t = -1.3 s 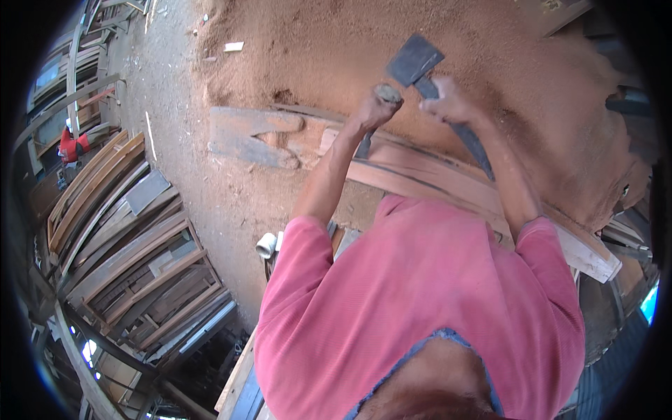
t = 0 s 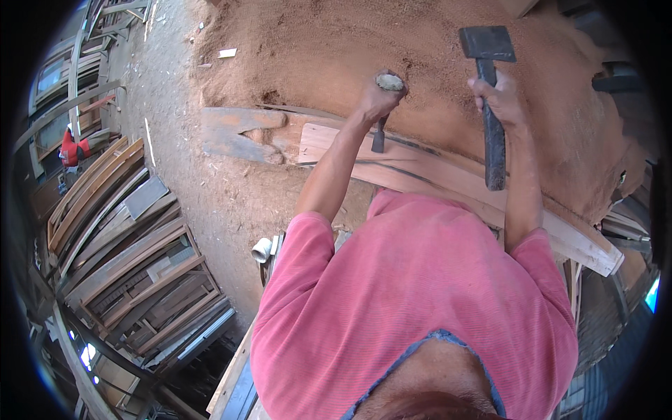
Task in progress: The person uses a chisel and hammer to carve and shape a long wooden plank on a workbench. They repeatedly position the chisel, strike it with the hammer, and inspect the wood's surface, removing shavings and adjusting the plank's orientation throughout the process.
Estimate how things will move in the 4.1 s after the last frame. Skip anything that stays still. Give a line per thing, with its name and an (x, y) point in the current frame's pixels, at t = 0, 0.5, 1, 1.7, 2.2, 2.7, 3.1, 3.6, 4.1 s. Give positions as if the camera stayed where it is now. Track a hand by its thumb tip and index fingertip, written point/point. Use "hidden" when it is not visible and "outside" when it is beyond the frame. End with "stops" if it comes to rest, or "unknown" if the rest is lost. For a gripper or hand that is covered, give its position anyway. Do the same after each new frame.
dark square-headed hammer: (489, 89) (459, 91) (500, 126) (571, 147) (499, 128) (494, 139) (519, 149) (513, 140) (514, 141)
wood-handled steel chisel: (383, 112) (393, 120) (383, 185) (418, 131) (428, 137) (425, 136) (423, 158) (459, 203) (379, 195)
long thin wood splinter: hidden (341, 164) (378, 212) (381, 208) hidden hidden hidden (396, 233) hidden
left hand: (407, 86)/(399, 87) (416, 108)/(409, 106) (400, 182)/(396, 181) (446, 112)/(439, 113) (453, 124)/(446, 122) (450, 123)/(443, 122) (443, 159)/(438, 157) (474, 214)/(483, 198) (413, 184)/(410, 166)
right hand: (471, 80)/(476, 82) (445, 88)/(452, 86) (480, 125)/(485, 126) (553, 118)/(555, 125) (479, 128)/(484, 124) (475, 133)/(479, 132) (507, 141)/(511, 140) (512, 144)/(517, 132) (512, 148)/(519, 129)

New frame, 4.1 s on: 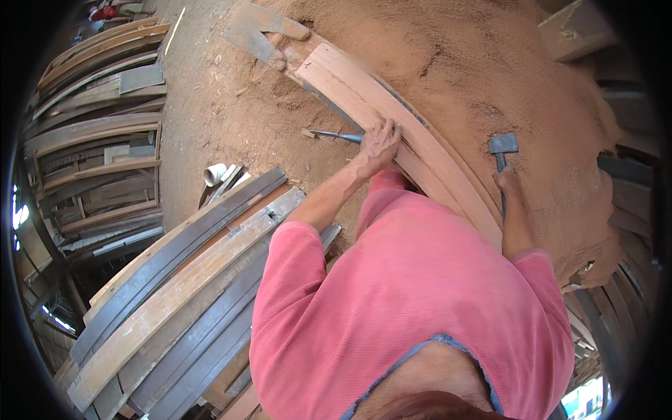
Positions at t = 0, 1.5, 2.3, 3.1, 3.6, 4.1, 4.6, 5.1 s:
wood-handled steel chisel: (355, 138) (350, 205) (333, 238) (332, 243) (327, 209) (310, 190) (372, 176) (426, 166)
long thin wood splinter: hidden hidden (336, 175) (349, 174) (234, 105) hidden hidden hidden
left hand: (391, 144)/(397, 127) (351, 210)/(350, 201) (337, 236)/(330, 229) (336, 239)/(330, 234) (326, 213)/(326, 204) (314, 196)/(313, 189) (398, 180)/(413, 148) (434, 177)/(438, 160)
right hand: (497, 175)/(511, 163) (401, 195)/(402, 191) (377, 190)/(379, 187) (376, 189)/(379, 187) (278, 104)/(278, 103) (429, 145)/(434, 140) (503, 195)/(513, 192) (496, 191)/(498, 191)

